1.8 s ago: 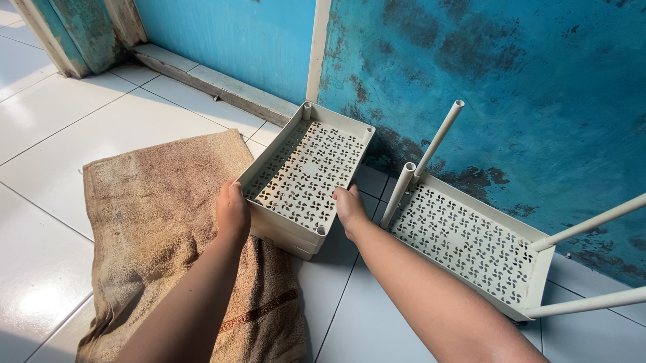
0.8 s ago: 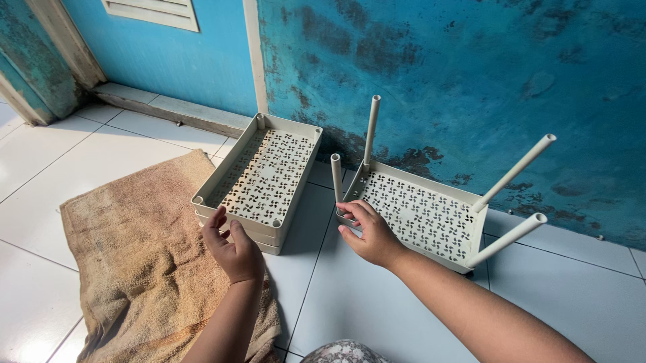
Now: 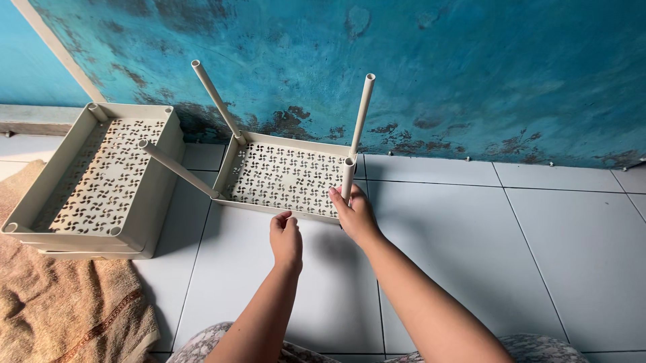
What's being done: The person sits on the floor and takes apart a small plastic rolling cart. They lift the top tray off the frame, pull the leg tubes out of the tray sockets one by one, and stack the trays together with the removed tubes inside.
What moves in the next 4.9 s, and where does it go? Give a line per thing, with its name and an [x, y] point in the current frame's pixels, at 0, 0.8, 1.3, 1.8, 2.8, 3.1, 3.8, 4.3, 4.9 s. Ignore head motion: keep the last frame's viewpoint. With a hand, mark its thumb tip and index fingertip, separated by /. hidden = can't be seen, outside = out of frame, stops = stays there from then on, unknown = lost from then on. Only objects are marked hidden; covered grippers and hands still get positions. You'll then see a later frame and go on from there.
cream cart base tray with wheels: [288, 179] [283, 181] [280, 177] [280, 181] [268, 176] [272, 176] [267, 178] [269, 179] [278, 179]
cream plastic leg tube: [347, 182] [363, 159] [364, 150] [347, 143] [343, 149] [341, 148] [344, 146] [340, 145] [362, 147]
cream plastic leg tube: [180, 169] [183, 147] [183, 132] [169, 158] [160, 134] [165, 131] [162, 134] [162, 134] [176, 134]
cream plastic leg tube: [219, 103] [226, 96] [226, 89] [215, 99] [207, 88] [220, 88] [208, 92] stops
left hand: [293, 218]/[290, 213] [289, 196]/[291, 205] [289, 190]/[288, 206] [284, 194]/[287, 207] [272, 190]/[272, 204] [270, 190]/[272, 203] [283, 191]/[266, 203] [291, 200]/[272, 205] [304, 196]/[281, 203]
right hand: [331, 192]/[336, 196] [337, 183]/[354, 191] [340, 170]/[345, 179] [334, 165]/[334, 182] [326, 161]/[322, 178] [317, 179]/[332, 189] [322, 161]/[322, 177] [314, 178]/[333, 187] [337, 162]/[339, 182]

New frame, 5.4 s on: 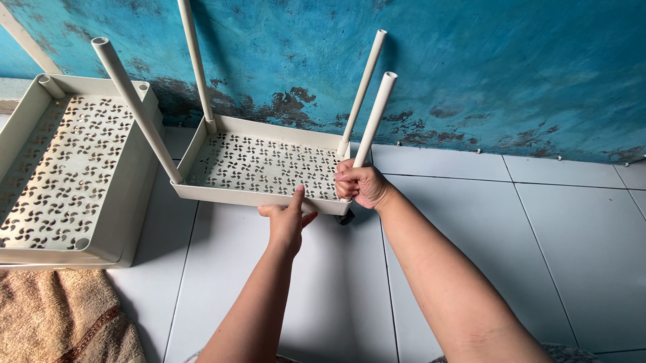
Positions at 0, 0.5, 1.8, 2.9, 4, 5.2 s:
cream plastic leg tube: [369, 131] [373, 136] [366, 129] [366, 144] [347, 161] [357, 156]
left hand: [301, 189]/[277, 196] [291, 187]/[270, 199] [290, 187]/[272, 196] [288, 190]/[265, 199] [314, 211]/[275, 209] [314, 206]/[271, 210]
right hand: [337, 174]/[355, 180] [342, 162]/[343, 176] [338, 176]/[355, 181] [334, 170]/[346, 183] [319, 199]/[337, 204] [325, 178]/[330, 193]

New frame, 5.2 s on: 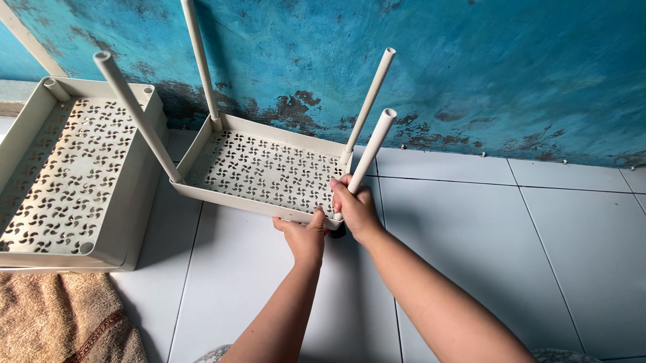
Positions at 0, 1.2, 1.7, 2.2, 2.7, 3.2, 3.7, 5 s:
cream cart base tray with wheels: [268, 172] [278, 173] [277, 170] [282, 172] [282, 172] [282, 172] [282, 172] [297, 186]
cream plastic leg tube: [365, 159] [382, 157] [352, 152] [178, 185] [66, 191] [72, 166] [82, 190] [82, 190]
left hand: [321, 209]/[278, 212] [328, 208]/[295, 212] [287, 202]/[262, 204] [67, 185]/[70, 176] outside [2, 192]/outside [7, 191]/[5, 180] [207, 207]/[242, 214]
right hand: [333, 182]/[338, 197] [354, 183]/[357, 186] [324, 191]/[326, 197] [202, 238]/[190, 232] [61, 201]/[54, 192] [26, 197]/[17, 205] [136, 202]/[140, 198] [262, 231]/[264, 225]

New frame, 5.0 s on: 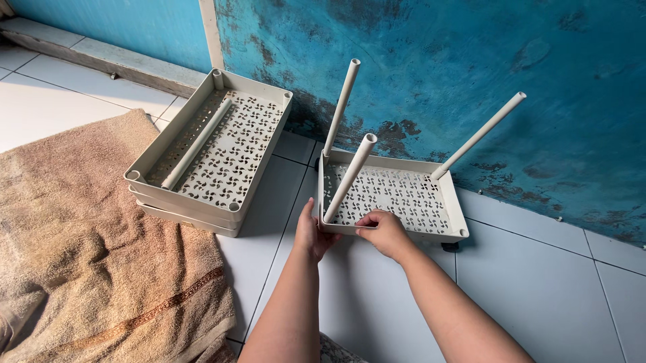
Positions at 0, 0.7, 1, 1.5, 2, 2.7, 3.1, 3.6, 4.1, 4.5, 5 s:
cream plastic leg tube: [349, 179] [383, 175] [384, 177] [370, 178] [376, 182] [375, 187] [394, 192] [405, 207] [379, 187] [367, 197] [300, 177]
left hand: [311, 199]/[335, 213] [331, 195]/[341, 211] [334, 193]/[342, 211] [330, 194]/[339, 213] [332, 197]/[341, 215] [331, 196]/[340, 214] [331, 196]/[338, 211] [329, 195]/[338, 209] [324, 197]/[328, 202] [322, 192]/[313, 196] [227, 145]/[238, 137]
right hand: [357, 231]/[358, 226] [345, 184]/[353, 206] [343, 197]/[356, 213] [338, 200]/[340, 207] [340, 197]/[352, 216] [343, 194]/[348, 212] [355, 197]/[363, 215] [388, 196]/[390, 211] [366, 186]/[357, 185] [359, 195]/[350, 198] [289, 177]/[288, 195]

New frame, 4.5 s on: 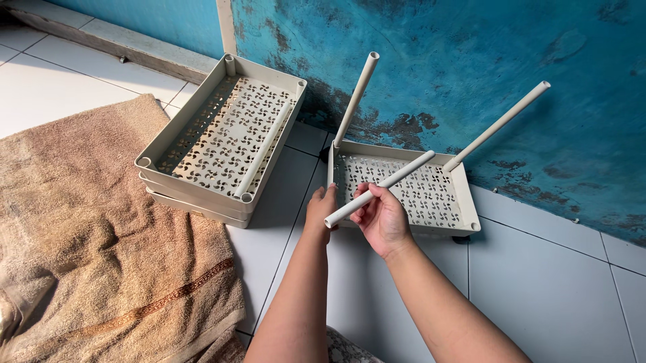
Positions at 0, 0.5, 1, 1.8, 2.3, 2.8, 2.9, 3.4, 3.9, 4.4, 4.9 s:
cream cart base tray with wheels: [401, 192] [392, 188] [392, 188] [392, 188] [392, 188] [392, 188] [392, 188] [401, 200] [440, 222] [565, 294] [474, 272]
cream plastic leg tube: [380, 189] [313, 166] [248, 142] [256, 130] [262, 117] [245, 142] stops
cream plastic leg tube: [355, 99] [355, 99] [355, 99] [355, 99] [355, 99] [355, 99] [355, 99] [355, 99] [382, 172] [561, 248] [621, 306]
left hand: [333, 182]/[322, 186] [238, 129]/[250, 121] [179, 142]/[179, 128] [192, 142]/[196, 135] [205, 140]/[208, 136] [250, 132]/[250, 125] [274, 133]/[274, 126] [336, 169]/[313, 147] [374, 207]/[370, 198] [524, 313]/[509, 300] [505, 332]/[494, 314]
right hand: [373, 186]/[363, 190] [302, 166]/[301, 184] [228, 137]/[229, 130] [233, 157]/[251, 136] [231, 144]/[248, 132] [307, 190]/[315, 169] [321, 199]/[333, 178] [334, 236]/[332, 229] [416, 294]/[405, 278] [562, 256]/[543, 255] [616, 286]/[634, 321]

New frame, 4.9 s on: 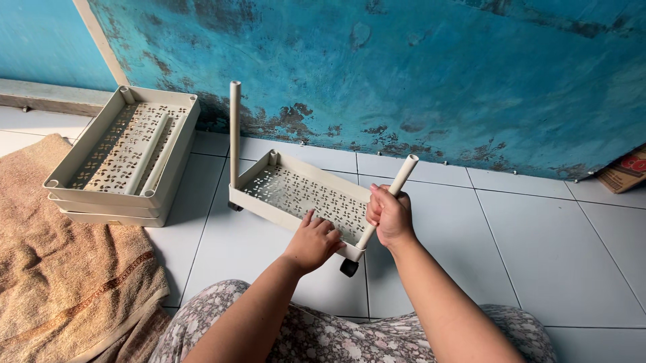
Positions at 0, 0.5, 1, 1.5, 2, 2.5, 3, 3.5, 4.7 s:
cream cart base tray with wheels: [303, 204] [293, 177] [296, 153] stops
cream plastic leg tube: [388, 200] [371, 175] [369, 135] [370, 139] [368, 137] [370, 145] stops
left hand: [343, 244]/[338, 234] [321, 214]/[318, 215] [327, 182]/[317, 182] [324, 188]/[314, 175] stops
right hand: [374, 186]/[387, 205] [359, 169]/[371, 183] [358, 139]/[357, 155] [358, 142]/[357, 158] [353, 148]/[359, 155] [351, 152]/[356, 167] [347, 152]/[349, 158] [344, 158]/[352, 165] [347, 162]/[358, 170]

